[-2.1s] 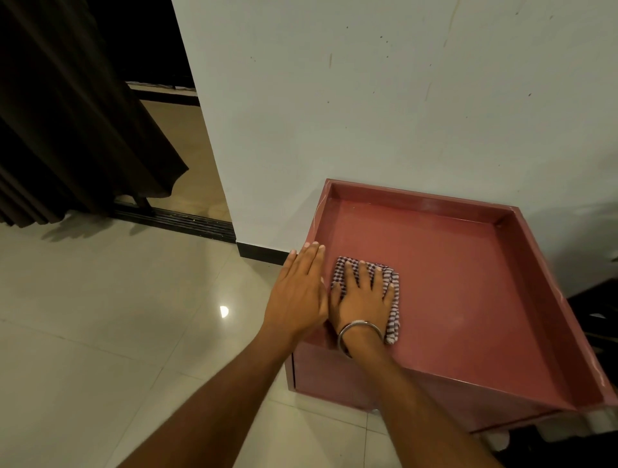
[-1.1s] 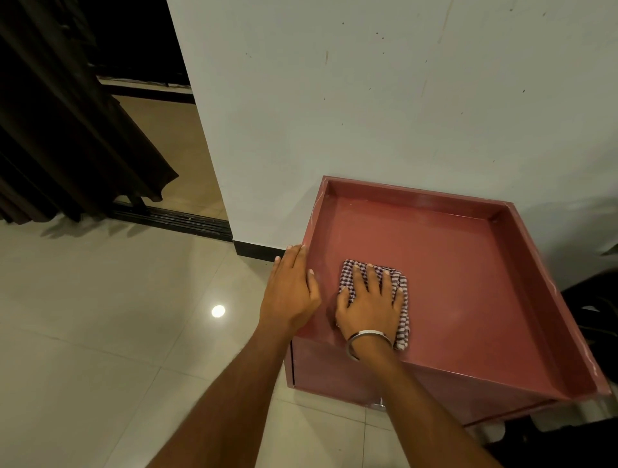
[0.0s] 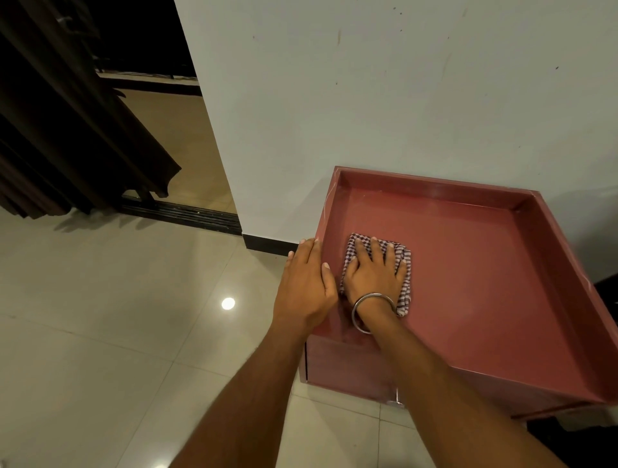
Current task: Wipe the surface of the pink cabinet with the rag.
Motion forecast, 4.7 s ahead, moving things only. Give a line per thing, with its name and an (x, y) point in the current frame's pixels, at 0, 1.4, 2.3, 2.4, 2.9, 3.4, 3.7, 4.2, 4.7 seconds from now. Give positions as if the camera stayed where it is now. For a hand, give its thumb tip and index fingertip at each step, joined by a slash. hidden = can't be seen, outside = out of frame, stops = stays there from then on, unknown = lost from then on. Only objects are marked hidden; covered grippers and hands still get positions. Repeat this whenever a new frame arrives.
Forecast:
checkered rag: (379, 271) (362, 233) (363, 209) (363, 207) (363, 205) (366, 215) (363, 233) (359, 274) (359, 314)
left hand: (326, 265)/(317, 238) (328, 265)/(319, 235) (329, 265)/(318, 233) (328, 265)/(317, 233) (327, 266)/(317, 233) (326, 265)/(317, 234) (326, 266)/(317, 235) (324, 267)/(315, 237) (311, 294)/(299, 261)
right hand: (356, 258)/(362, 239) (341, 222)/(344, 208) (342, 202)/(345, 191) (342, 199)/(344, 191) (344, 199)/(347, 190) (344, 209)/(347, 195) (336, 230)/(339, 212) (327, 277)/(334, 249) (332, 352)/(327, 294)

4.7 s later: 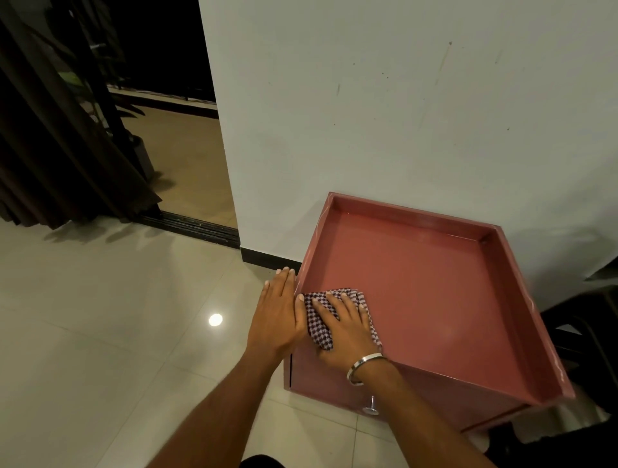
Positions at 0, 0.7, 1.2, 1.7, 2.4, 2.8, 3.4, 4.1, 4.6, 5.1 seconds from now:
checkered rag: (340, 317) (316, 308) (295, 308) (292, 311) (310, 260) (313, 250) (321, 229) (325, 206) (329, 200) (371, 206)
left hand: (301, 295)/(292, 268) (285, 321)/(277, 288) (290, 340)/(281, 298) (293, 336)/(280, 295) (309, 290)/(296, 256) (319, 277)/(302, 245) (323, 275)/(307, 239) (327, 262)/(313, 226) stops
right hand: (315, 349)/(314, 299) (317, 324)/(313, 290) (295, 324)/(285, 285) (293, 328)/(282, 290) (316, 273)/(302, 240) (320, 259)/(307, 230) (316, 236)/(314, 213) (318, 208)/(323, 195) (327, 201)/(334, 194) (365, 212)/(377, 204)

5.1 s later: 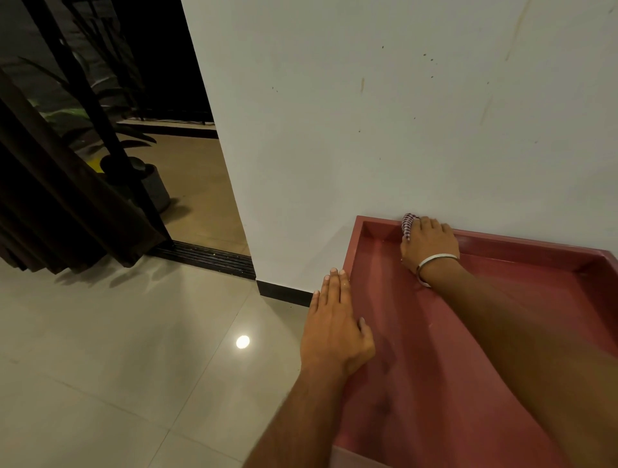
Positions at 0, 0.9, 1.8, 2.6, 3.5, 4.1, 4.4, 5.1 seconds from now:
checkered rag: (413, 232) (456, 244) (535, 264) (572, 281) (605, 325) outside outside outside
left hand: (365, 314)/(342, 264) (364, 313)/(345, 263) (364, 313)/(345, 262) (362, 313)/(346, 264) (364, 321)/(344, 271) (355, 359)/(334, 302) (350, 380)/(330, 317) (344, 424)/(321, 349)
right hand: (407, 240)/(421, 227) (455, 244)/(460, 225) (531, 253)/(536, 238) (568, 255)/(582, 250) (614, 302)/outside outside outside outside

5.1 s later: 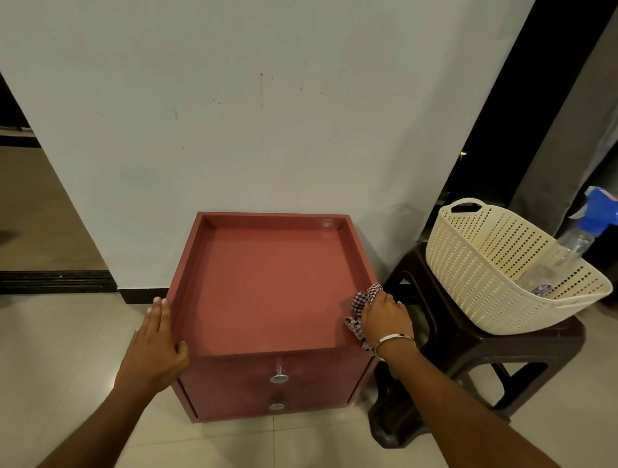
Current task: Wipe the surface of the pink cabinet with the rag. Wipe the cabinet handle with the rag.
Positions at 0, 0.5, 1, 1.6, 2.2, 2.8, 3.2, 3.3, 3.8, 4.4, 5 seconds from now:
checkered rag: (363, 315) (371, 332) (366, 390) (311, 423) (294, 444) (271, 409) (279, 404) (278, 402) (273, 402) (273, 402) (275, 397)
left hand: (184, 342)/(162, 300) (185, 357)/(157, 312) (193, 385)/(152, 337) outside/(298, 427) (304, 447)/(302, 414) (267, 391)/(259, 390) (279, 387)/(278, 385) (279, 387)/(279, 383) (268, 385)/(269, 384) (265, 382)/(263, 382) (277, 377)/(273, 379)
right hand: (372, 307)/(381, 305) (376, 346)/(390, 339) (374, 393)/(374, 382) (321, 415)/(318, 406) (310, 416)/(306, 394) (281, 387)/(288, 384) (292, 383)/(293, 380) (292, 382)/(292, 377) (289, 383)/(290, 377) (289, 380)/(293, 374) (286, 373)/(291, 370)

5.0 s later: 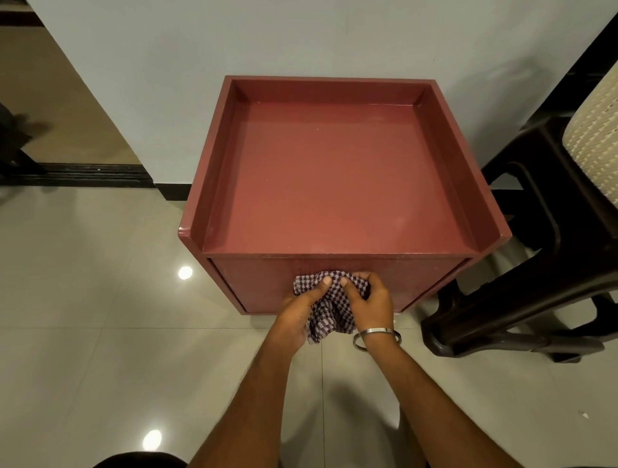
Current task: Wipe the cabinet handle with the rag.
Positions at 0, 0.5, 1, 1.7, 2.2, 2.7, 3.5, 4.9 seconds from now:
checkered rag: (330, 303) (330, 307) (331, 306) (330, 305) (321, 307) (330, 303) (322, 307) (324, 316)
left hand: (333, 283)/(328, 285) (329, 292)/(322, 285) (320, 288)/(316, 287) (324, 282)/(319, 286) (321, 285)/(319, 287) (325, 278)/(317, 285) (310, 283)/(313, 287) (316, 317)/(314, 311)
right hand: (344, 280)/(350, 276) (348, 291)/(345, 282) (355, 288)/(357, 279) (351, 284)/(359, 279) (333, 287)/(326, 287) (355, 279)/(356, 279) (341, 286)/(349, 284) (343, 316)/(342, 310)

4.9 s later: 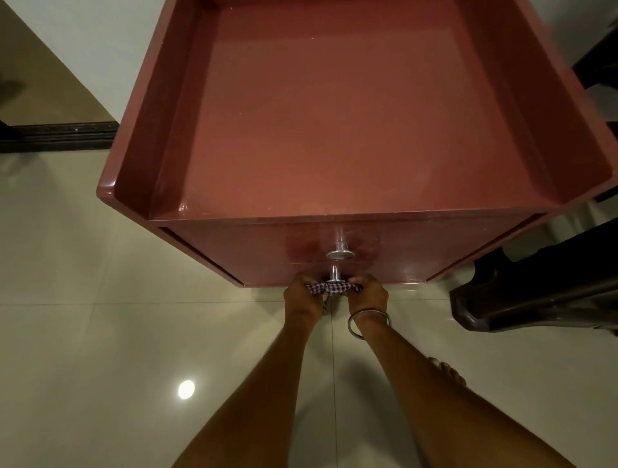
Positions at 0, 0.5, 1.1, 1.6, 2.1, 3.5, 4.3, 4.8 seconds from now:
checkered rag: (331, 290) (333, 292) (335, 288) (333, 299) (327, 296) (317, 296) (324, 299) (336, 298)
left hand: (321, 292)/(318, 286) (327, 296)/(322, 289) (318, 288)/(319, 280) (321, 290)/(320, 283) (318, 282)/(311, 281) (314, 283)/(311, 278) (314, 291)/(313, 282) (310, 274)/(312, 263)
right hand: (354, 289)/(353, 282) (352, 291)/(351, 282) (355, 289)/(350, 279) (352, 287)/(346, 275) (345, 278)/(341, 271) (335, 281)/(329, 276) (346, 293)/(348, 287) (370, 279)/(366, 271)

